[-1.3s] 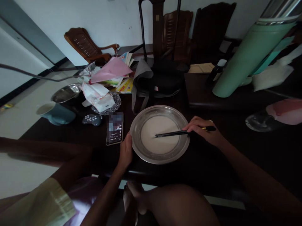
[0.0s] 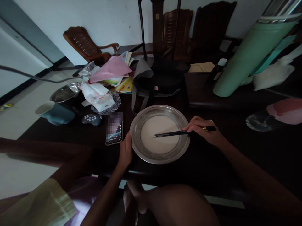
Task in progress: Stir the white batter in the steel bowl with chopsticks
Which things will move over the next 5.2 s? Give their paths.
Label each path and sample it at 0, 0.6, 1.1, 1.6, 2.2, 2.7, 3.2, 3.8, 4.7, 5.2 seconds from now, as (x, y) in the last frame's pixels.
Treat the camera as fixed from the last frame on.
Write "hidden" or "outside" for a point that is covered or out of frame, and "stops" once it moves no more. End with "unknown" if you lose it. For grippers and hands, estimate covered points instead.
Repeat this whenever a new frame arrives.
pair of black chopsticks: (185, 132) (188, 133) (189, 129) (187, 133) (190, 131) (186, 130) (189, 132) (191, 130) (188, 129) (188, 132)

